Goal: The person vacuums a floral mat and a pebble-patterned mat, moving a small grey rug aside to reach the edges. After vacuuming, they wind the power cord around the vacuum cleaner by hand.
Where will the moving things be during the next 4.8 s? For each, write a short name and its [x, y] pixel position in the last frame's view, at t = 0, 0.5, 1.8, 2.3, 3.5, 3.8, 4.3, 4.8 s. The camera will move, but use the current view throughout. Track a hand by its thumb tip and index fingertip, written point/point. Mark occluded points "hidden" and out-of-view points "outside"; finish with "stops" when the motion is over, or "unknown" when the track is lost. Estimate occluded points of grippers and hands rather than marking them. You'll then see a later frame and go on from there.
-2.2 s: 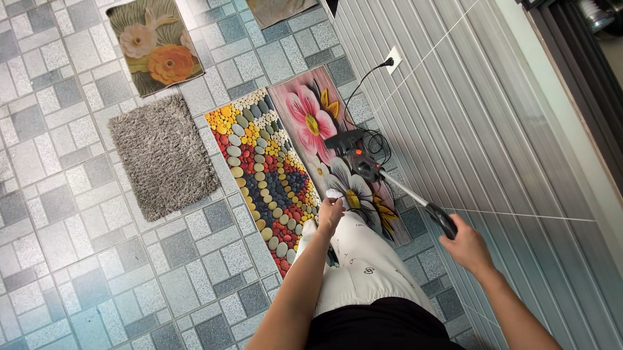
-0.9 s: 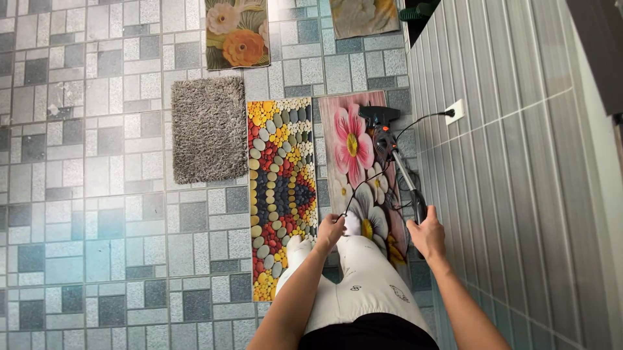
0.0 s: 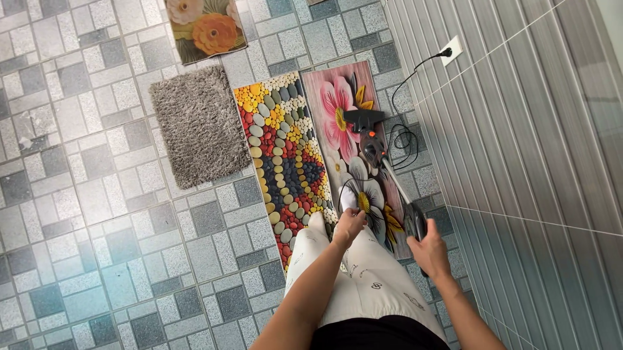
black stick vacuum cleaner: [380, 157] [391, 154] [370, 131] [378, 156] [387, 126] [379, 142] [370, 173] [363, 174]
black power cord: [402, 145] [408, 132] [406, 146] [405, 150] [430, 150] [425, 154] [409, 159] [399, 160]
left hand: [364, 210]/[361, 211] [380, 201]/[374, 202] [350, 197]/[347, 198] [357, 210]/[353, 212] [383, 204]/[377, 206] [379, 209]/[373, 210] [356, 214]/[352, 216] [343, 215]/[340, 216]
right hand: [412, 236]/[422, 228] [439, 235]/[449, 227] [401, 193]/[412, 184] [433, 228]/[441, 219] [418, 180]/[424, 173] [405, 207]/[418, 195] [405, 249]/[414, 236] [400, 235]/[409, 227]

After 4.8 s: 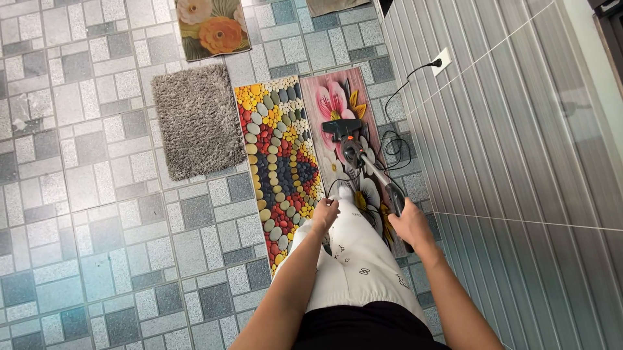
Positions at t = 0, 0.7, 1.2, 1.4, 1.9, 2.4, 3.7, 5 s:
black stick vacuum cleaner: [359, 157] [352, 143] [361, 163] [367, 157] [381, 109] [392, 109] [423, 156] [423, 179]
black power cord: [393, 149] [391, 152] [396, 149] [399, 146] [418, 140] [418, 152] [440, 164] [435, 164]
left hand: [338, 200]/[335, 202] [322, 194]/[320, 196] [332, 186]/[331, 188] [330, 180]/[331, 180] [354, 178]/[352, 179] [367, 173]/[368, 174] [407, 205]/[404, 204] [407, 217]/[403, 217]
right hand: [393, 214]/[401, 208] [377, 197]/[388, 189] [390, 224]/[401, 225] [393, 214]/[402, 221] [405, 154]/[414, 158] [428, 151]/[437, 152] [462, 207]/[470, 204] [456, 238]/[463, 237]

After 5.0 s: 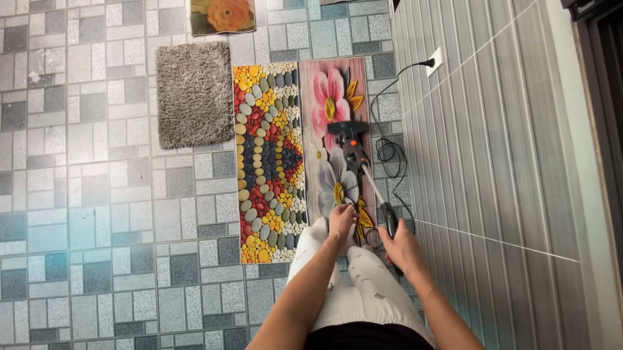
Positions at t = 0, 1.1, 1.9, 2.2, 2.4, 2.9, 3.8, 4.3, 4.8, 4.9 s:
black stick vacuum cleaner: [359, 163] [362, 160] [373, 79] [376, 67] [376, 81] [370, 158] [362, 137] [360, 84] [354, 109] [354, 122]
black power cord: [389, 155] [388, 155] [398, 134] [407, 146] [405, 157] [391, 169] [391, 161] [387, 160] [381, 178] [379, 172]
left hand: [351, 205]/[350, 205] [330, 184]/[331, 186] [336, 161]/[337, 161] [340, 159]/[341, 160] [343, 164]/[343, 165] [342, 193]/[342, 193] [331, 188]/[332, 189] [309, 181]/[310, 182] [310, 184]/[311, 184] [312, 188]/[313, 188]
right hand: [380, 227]/[390, 229] [385, 215]/[400, 218] [390, 119]/[402, 126] [394, 93]/[394, 110] [396, 112]/[398, 127] [399, 198]/[400, 215] [382, 176]/[384, 192] [370, 111]/[373, 128] [371, 139]/[373, 156] [372, 157]/[374, 173]

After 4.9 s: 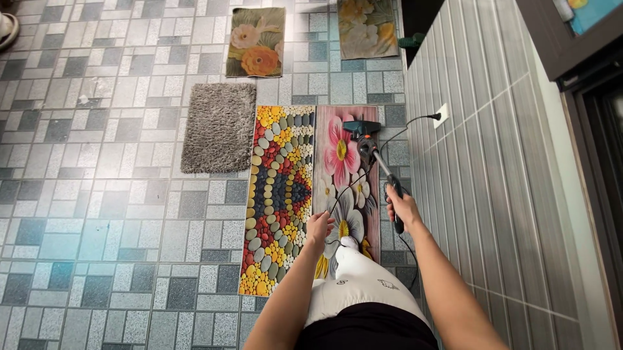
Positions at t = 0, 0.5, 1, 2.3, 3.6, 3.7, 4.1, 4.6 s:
black stick vacuum cleaner: [373, 153] [366, 206] [368, 193] [371, 145] [354, 146] [357, 133] [358, 112] [337, 164]
black power cord: [393, 202] [394, 204] [393, 198] [404, 183] [392, 187] [394, 183] [396, 175] [391, 192]
left hand: [328, 211]/[329, 212] [353, 225]/[353, 225] [353, 217]/[352, 217] [366, 193]/[377, 205] [362, 181]/[353, 194] [363, 163]/[354, 178] [361, 141]/[351, 156] [333, 205]/[326, 216]
right hand: [388, 186]/[389, 201] [387, 250]/[387, 265] [389, 235]/[390, 245] [377, 190]/[380, 191] [417, 206]/[416, 213] [421, 199]/[420, 207] [423, 178]/[419, 182] [408, 202]/[406, 205]

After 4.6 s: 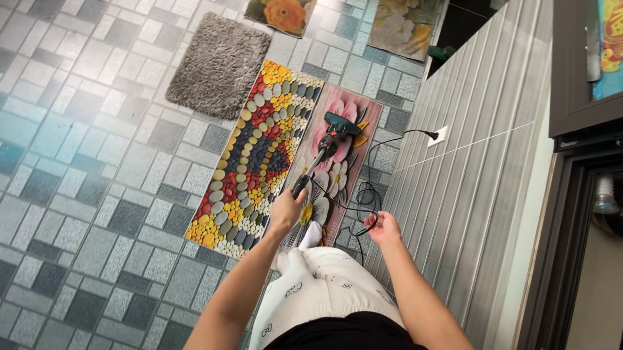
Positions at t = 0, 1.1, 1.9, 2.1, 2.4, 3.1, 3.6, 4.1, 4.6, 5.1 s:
black stick vacuum cleaner: [324, 151] [295, 211] [277, 168] [279, 143] [287, 104] [281, 97] [252, 145] [242, 176] [269, 137] [284, 89]
black power cord: [367, 196] [368, 198] [366, 184] [364, 182] [359, 176] [354, 177] [348, 185] [350, 188] [361, 184] [361, 167]
left hand: [306, 190]/[295, 198] [269, 309]/[261, 322] [262, 238]/[255, 253] [263, 204]/[255, 219] [277, 148]/[269, 162] [265, 141]/[257, 155] [224, 204]/[216, 215] [212, 248]/[206, 263] [252, 186]/[242, 200] [275, 123]/[265, 136]
right hand: [379, 211]/[376, 214] [363, 203]/[361, 206] [354, 196]/[349, 197] [343, 191]/[338, 192] [337, 183]/[332, 184] [338, 177]/[334, 179] [317, 173]/[316, 176] [310, 179]/[307, 181] [331, 175]/[327, 178] [342, 157]/[341, 159]

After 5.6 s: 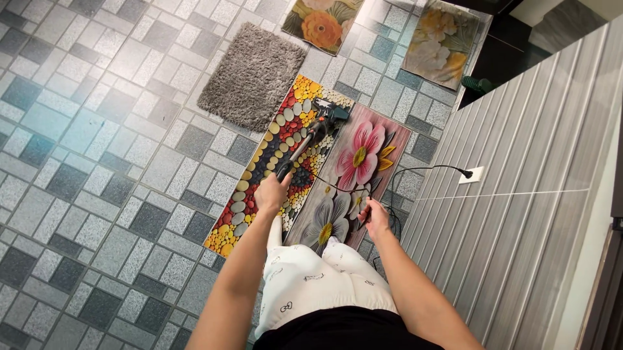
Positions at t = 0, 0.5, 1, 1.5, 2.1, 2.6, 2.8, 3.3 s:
black stick vacuum cleaner: [313, 136] [271, 177] [260, 174] [273, 123] [277, 75] [247, 45] [216, 43] [170, 46]
black power cord: [391, 212] [377, 215] [374, 211] [367, 210] [369, 183] [367, 155] [359, 155] [320, 156]
left hand: [291, 174]/[278, 183] [240, 235]/[230, 246] [232, 237]/[223, 249] [258, 165]/[246, 177] [260, 103]/[251, 117] [225, 102]/[220, 119] [201, 95]/[201, 112] [142, 92]/[138, 108]
right hand: [368, 199]/[367, 199] [336, 189]/[335, 193] [337, 186]/[337, 191] [337, 181]/[335, 183] [331, 146]/[330, 150] [312, 119]/[311, 122] [301, 117]/[301, 121] [251, 109]/[250, 113]

